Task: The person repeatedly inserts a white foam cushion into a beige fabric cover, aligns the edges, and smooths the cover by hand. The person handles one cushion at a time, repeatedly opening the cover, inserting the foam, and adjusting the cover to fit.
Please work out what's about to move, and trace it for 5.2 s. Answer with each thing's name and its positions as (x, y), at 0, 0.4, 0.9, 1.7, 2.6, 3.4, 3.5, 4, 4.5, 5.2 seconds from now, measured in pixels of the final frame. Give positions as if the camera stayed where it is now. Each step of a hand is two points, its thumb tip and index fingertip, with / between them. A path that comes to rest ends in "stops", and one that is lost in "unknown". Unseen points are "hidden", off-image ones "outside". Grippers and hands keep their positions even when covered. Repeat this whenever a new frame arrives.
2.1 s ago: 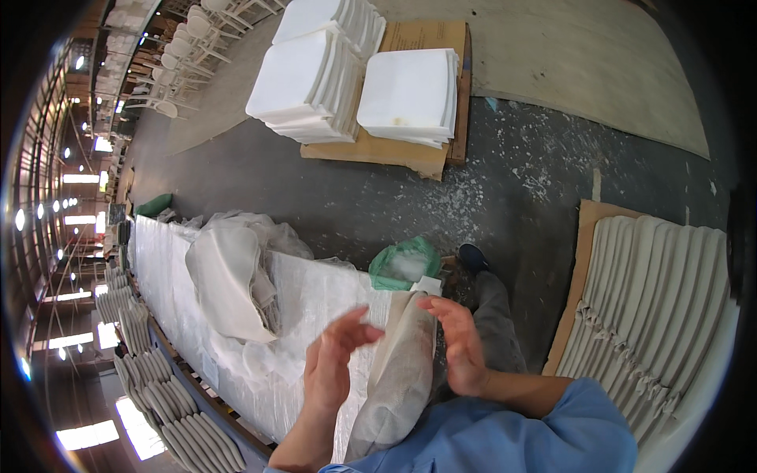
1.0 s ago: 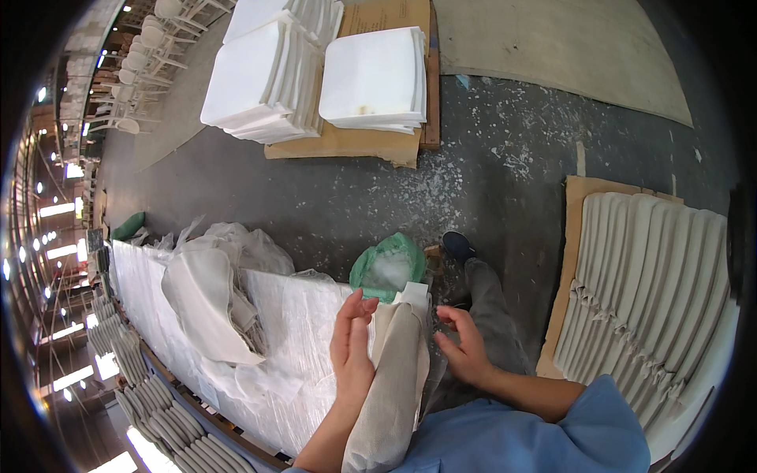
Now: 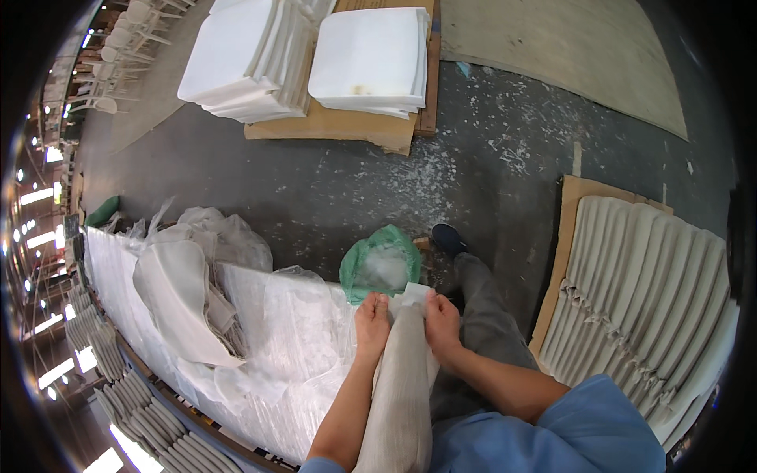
foam cushion in beige fabric cover: (399, 388) (401, 386) (390, 380) (395, 376) (387, 373) (384, 363) (384, 371) (397, 370) (401, 367) (425, 376)
left hand: (384, 294)/(386, 303) (395, 287)/(395, 295) (376, 269)/(377, 279) (408, 261)/(404, 271) (405, 259)/(398, 266) (406, 267)/(406, 277) (405, 267)/(407, 276) (407, 263)/(410, 275) (402, 252)/(402, 263) (411, 238)/(409, 247)
right hand: (429, 292)/(425, 307) (422, 305)/(425, 315) (414, 281)/(417, 298) (420, 282)/(419, 301) (417, 262)/(422, 281) (421, 253)/(426, 257) (416, 289)/(407, 288) (420, 277)/(410, 277) (425, 257)/(428, 275) (424, 260)/(432, 271)

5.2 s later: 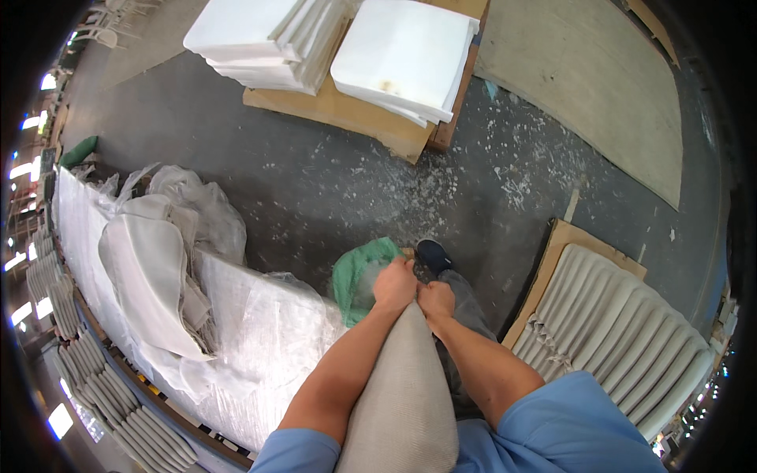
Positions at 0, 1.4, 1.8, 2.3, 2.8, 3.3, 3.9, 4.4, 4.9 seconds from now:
foam cushion in beige fabric cover: (402, 396) (381, 391) (374, 382) (384, 367) (385, 378) (409, 403) (438, 390) (457, 382) (452, 375)
left hand: (411, 261)/(405, 268) (394, 276)/(384, 286) (381, 301)/(390, 298) (421, 443)/(383, 409) (443, 463)/(408, 402) (393, 362)/(381, 344) (357, 329)/(356, 333) (351, 317)/(351, 317) (343, 317)/(343, 320)
right hand: (418, 283)/(422, 294) (404, 277)/(405, 280) (405, 270)/(407, 277) (400, 275)/(402, 283) (401, 282)/(404, 288) (377, 286)/(392, 287) (371, 317)/(375, 305) (360, 305)/(367, 299) (349, 313)/(359, 303)

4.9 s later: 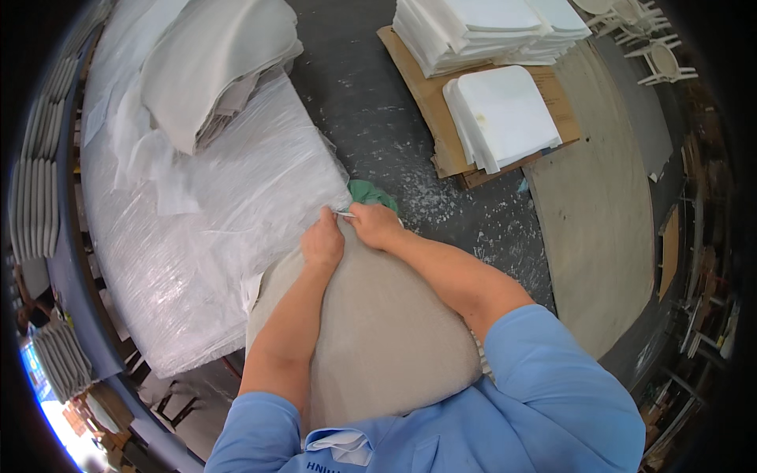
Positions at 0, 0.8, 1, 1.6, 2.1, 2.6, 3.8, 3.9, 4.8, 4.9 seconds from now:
foam cushion in beige fabric cover: (378, 329) (348, 305) (407, 270) (417, 258) (321, 279) (323, 283) (325, 297) (323, 296) (324, 284) (325, 285)
left hand: (334, 215)/(329, 219) (339, 248)/(334, 237) (426, 360)/(420, 287) (399, 307)/(388, 255) (374, 226)/(366, 206) (381, 221)/(374, 220) (408, 208)/(402, 209) (408, 210)/(401, 211) (386, 219)/(378, 224) (387, 218)/(379, 223)
right hand: (345, 215)/(354, 217) (411, 250)/(402, 249) (428, 281)/(418, 254) (407, 295)/(406, 243) (391, 239)/(386, 249) (396, 243)/(383, 250) (396, 235)/(379, 251) stops

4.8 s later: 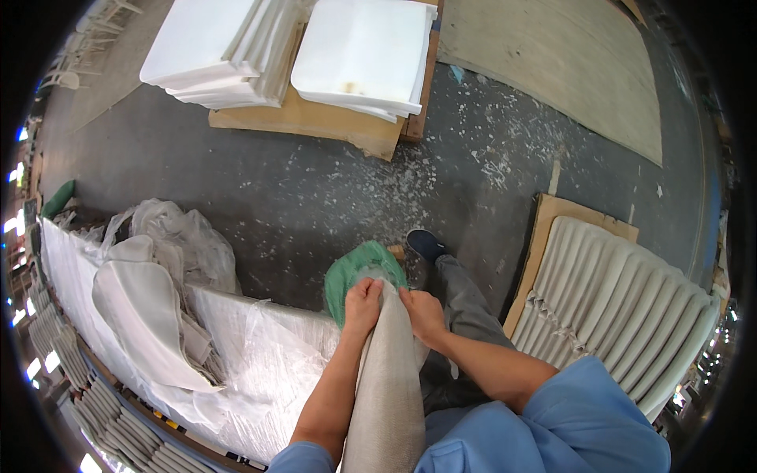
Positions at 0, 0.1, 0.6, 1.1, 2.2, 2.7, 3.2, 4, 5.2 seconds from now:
foam cushion in beige fabric cover: (387, 381) (389, 382) (384, 382) (392, 389) (438, 380) (442, 373) (422, 384) (392, 414) (303, 446)
left hand: (379, 281)/(379, 288) (379, 280)/(379, 287) (390, 278)/(386, 288) (393, 278)/(388, 286) (348, 370)/(342, 365) (374, 454)/(387, 436) (389, 452)/(387, 428) (401, 447)/(386, 419) (249, 461)/(242, 449)
right hand: (400, 288)/(406, 305) (398, 291)/(404, 308) (403, 285)/(405, 299) (409, 288)/(411, 293) (411, 276)/(419, 277) (412, 253)/(422, 249) (343, 310)/(337, 299) (345, 398)/(341, 374) outside/(199, 427)

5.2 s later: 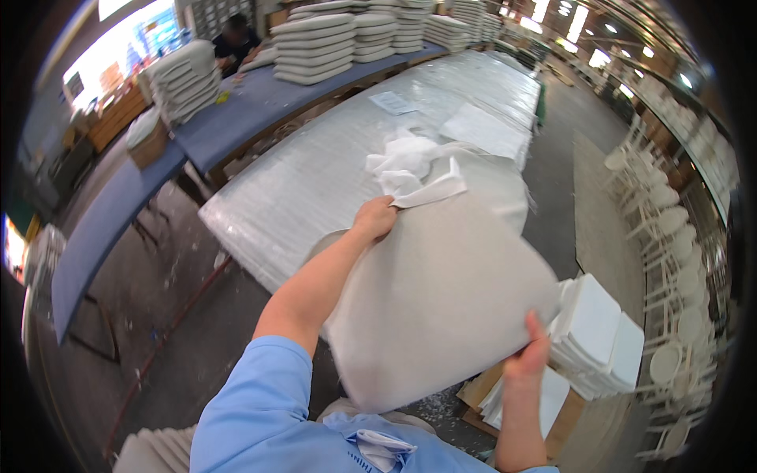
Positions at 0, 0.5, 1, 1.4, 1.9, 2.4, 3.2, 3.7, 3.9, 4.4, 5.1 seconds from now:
foam cushion in beige fabric cover: (432, 302) (378, 379) (376, 393) (369, 393) (370, 404) (354, 397) (363, 405) (354, 377) (349, 350) (368, 334) (373, 339)
left hand: (392, 210)/(394, 207) (380, 331)/(376, 328) (395, 334)/(397, 331) (393, 327)/(393, 325) (392, 326)/(392, 325) (401, 349)/(398, 344) (411, 345)/(407, 344) (417, 346)/(414, 342) (420, 347)/(417, 342) (422, 344)/(417, 340) (438, 360)/(433, 359)
right hand: (524, 316)/(525, 302) (435, 410)/(435, 399) (420, 346)/(426, 331) (417, 331)/(416, 331) (411, 332)/(408, 333) (424, 348)/(420, 344) (428, 351)/(426, 352) (435, 371)/(430, 369) (415, 371)/(410, 367) (410, 365)/(407, 363) (413, 374)/(412, 369)

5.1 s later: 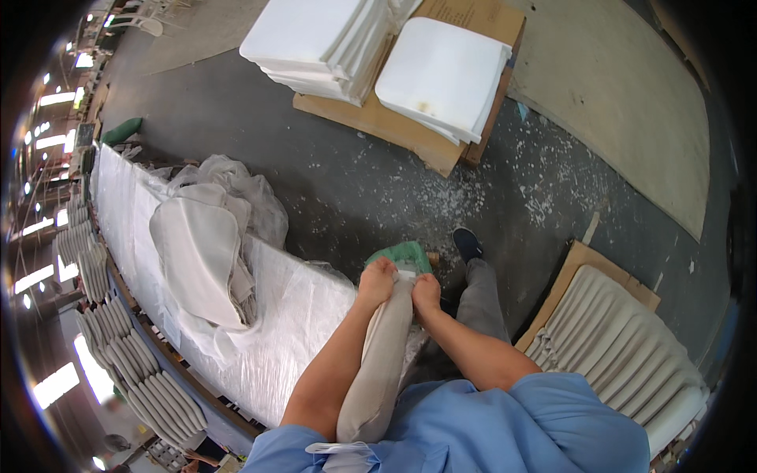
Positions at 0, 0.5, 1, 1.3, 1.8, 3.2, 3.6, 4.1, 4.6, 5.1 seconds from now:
foam cushion in beige fabric cover: (380, 361) (392, 365) (384, 365) (380, 363) (379, 362) (413, 359) (411, 365) (400, 371) (396, 388) (378, 384)
left hand: (391, 266)/(392, 269) (414, 261)/(411, 259) (421, 264)/(412, 269) (413, 279)/(411, 290) (407, 277)/(403, 289) (406, 258)/(404, 268) (398, 287)/(393, 277) (392, 337)/(398, 319) (392, 371)/(395, 342) (411, 421)/(383, 370)
right hand: (418, 281)/(412, 280) (427, 267)/(416, 282) (427, 274)/(420, 285) (424, 278)/(420, 285) (416, 276)/(417, 281) (423, 270)/(424, 271) (414, 259)/(416, 257) outside outside outside

